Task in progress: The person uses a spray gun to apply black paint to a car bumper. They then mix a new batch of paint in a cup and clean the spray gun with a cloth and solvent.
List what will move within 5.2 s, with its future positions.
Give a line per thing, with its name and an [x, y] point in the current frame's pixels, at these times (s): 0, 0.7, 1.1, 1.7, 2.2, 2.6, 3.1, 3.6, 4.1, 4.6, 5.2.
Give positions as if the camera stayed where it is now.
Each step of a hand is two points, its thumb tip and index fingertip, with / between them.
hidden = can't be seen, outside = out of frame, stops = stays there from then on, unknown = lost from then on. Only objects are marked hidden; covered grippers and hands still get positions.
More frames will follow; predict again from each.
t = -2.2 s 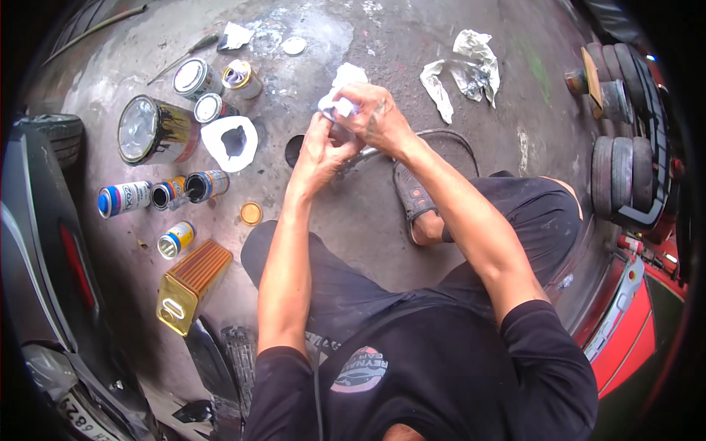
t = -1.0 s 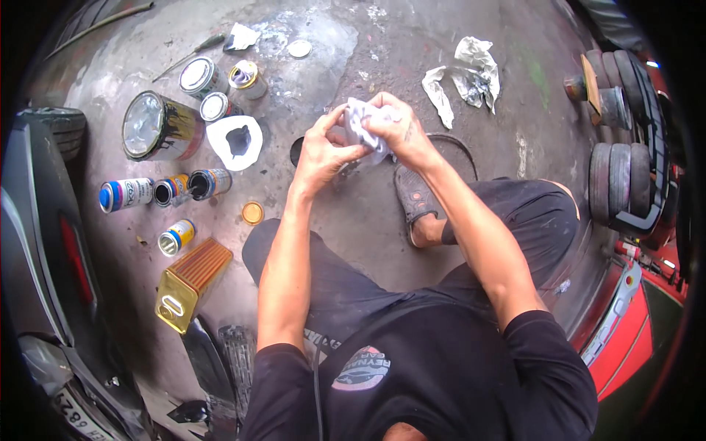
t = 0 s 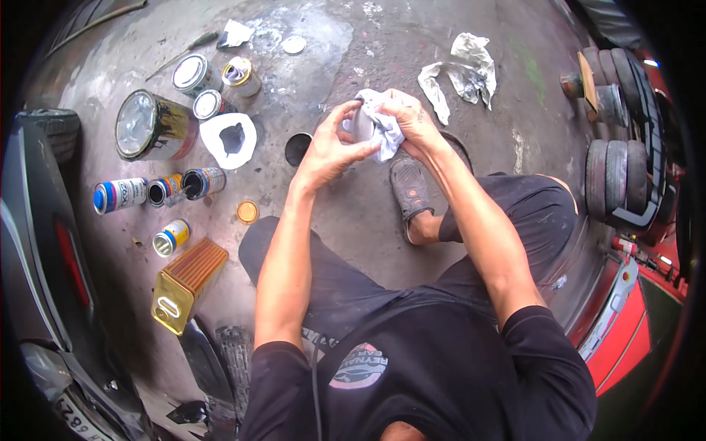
white wiping cloth: [381, 123] [383, 124] [390, 125] [375, 128] [378, 131] [393, 133] [384, 139] [375, 136] [374, 137] [399, 92] [369, 141]
round paint cup lid: [360, 123] [365, 125] [369, 124] [358, 126] [360, 131] [370, 134] [365, 133] [359, 132] [357, 133] [353, 123] hidden
left hand: [374, 143]/[358, 101] [377, 142]/[362, 107] [382, 148]/[361, 106] [381, 144]/[363, 112] [380, 149]/[365, 116] [382, 163]/[368, 110] [376, 157]/[363, 118] [376, 151]/[367, 117] [375, 153]/[364, 117] [331, 100]/[365, 112] [340, 98]/[368, 106]
right hand: [378, 102]/[378, 103] [382, 105]/[379, 107] [385, 103]/[383, 102] [380, 124]/[376, 120] [383, 132]/[378, 124] [387, 122]/[383, 117] [384, 131]/[378, 121] [381, 133]/[377, 126] [372, 132]/[372, 127] [386, 112]/[387, 100] [371, 118]/[359, 116]

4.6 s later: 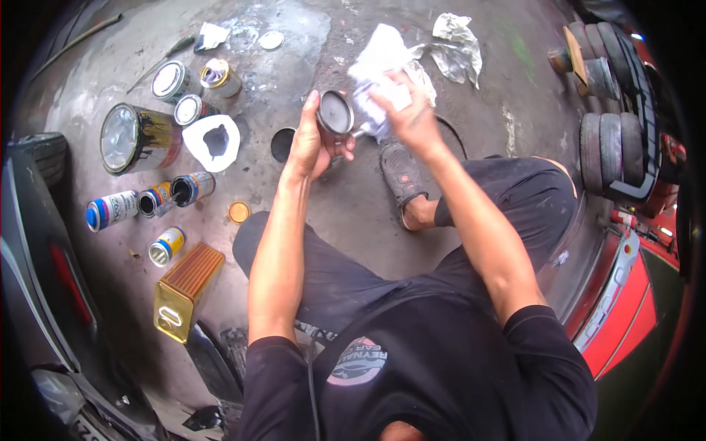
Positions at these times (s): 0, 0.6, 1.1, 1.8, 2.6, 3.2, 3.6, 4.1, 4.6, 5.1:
white wiping cloth: [381, 77] [354, 129] [326, 122] [312, 225] [323, 116] [325, 112] [326, 113] [344, 94] [364, 116] [343, 128]
round paint cup lid: [335, 112] hidden hidden [301, 94] [308, 91] [299, 107] [298, 113] [309, 118] [262, 168] [248, 181]
left hand: [311, 92]/[347, 100] [320, 89]/[350, 94] [295, 89]/[324, 87] [266, 81]/[305, 75] [287, 84]/[330, 79] [279, 89]/[321, 82] [274, 91]/[320, 84] [286, 97]/[320, 90] [271, 167]/[254, 162] [311, 162]/[286, 148]
right hand: [369, 98]/[369, 86] [353, 105]/[341, 105] [316, 126]/[318, 110] [319, 261]/[300, 252] [321, 119]/[314, 101] [322, 126]/[320, 106] [329, 118]/[322, 106] [335, 78]/[333, 64] [362, 86]/[350, 85] [336, 100]/[329, 95]

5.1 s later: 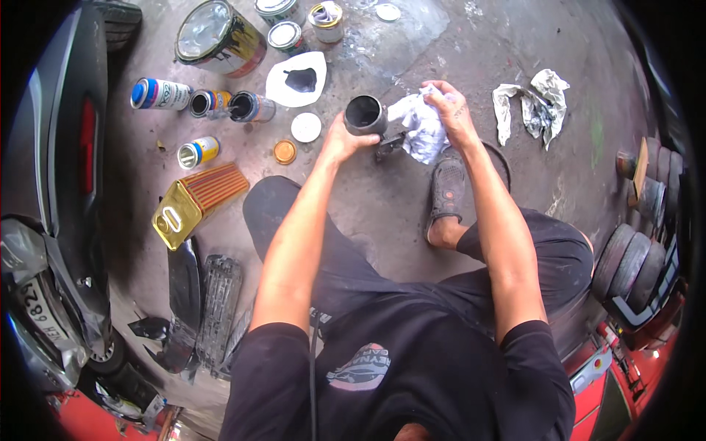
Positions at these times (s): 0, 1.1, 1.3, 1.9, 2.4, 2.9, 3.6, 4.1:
white wiping cloth: [420, 122] [451, 93] [462, 63] [445, 134] [486, 71] [467, 116] [445, 115] [458, 131]
metal spray gun paint cup: [364, 115] [431, 97] [444, 99] [444, 97] [432, 89] [440, 98] [470, 115] [485, 122]
left hand: [374, 138]/[355, 114] [438, 119]/[425, 80] [441, 120]/[432, 75] [436, 115]/[430, 79] [433, 114]/[427, 68] [444, 123]/[435, 77] [439, 130]/[437, 88] [438, 131]/[438, 90]
right hand: [427, 95]/[422, 87] [460, 134]/[442, 119] [481, 107]/[462, 96] [444, 119]/[446, 113] [488, 65]/[484, 38] [460, 92]/[468, 86] [440, 143]/[443, 138] [453, 152]/[448, 138]

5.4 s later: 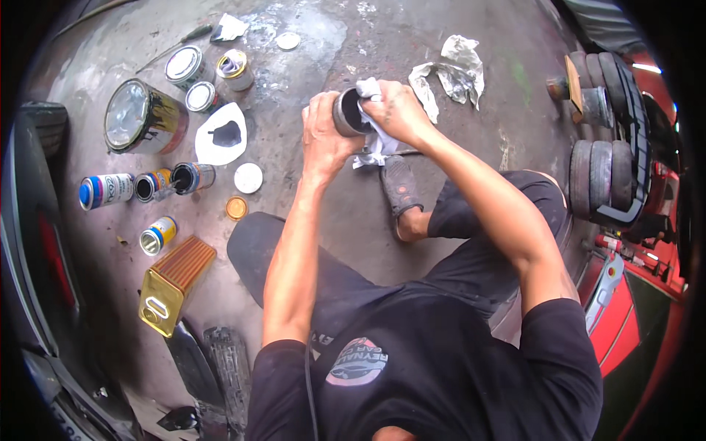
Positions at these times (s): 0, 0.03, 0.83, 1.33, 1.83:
white wiping cloth: [376, 123] [378, 128] [359, 131] [346, 133] hidden
metal spray gun paint cup: [351, 112] [350, 112] [299, 123] [294, 130] [293, 118]
spray gun with air hose: [365, 161] [365, 161] [365, 161] [318, 158] [308, 171]
left hand: [362, 132]/[343, 96] [360, 134]/[342, 98] [324, 136]/[290, 114] [321, 140]/[283, 122] [326, 135]/[272, 105]
right hand: [365, 103]/[365, 96] [366, 105]/[369, 104] [366, 120]/[361, 108] [361, 149]/[342, 139] [357, 154]/[346, 145]

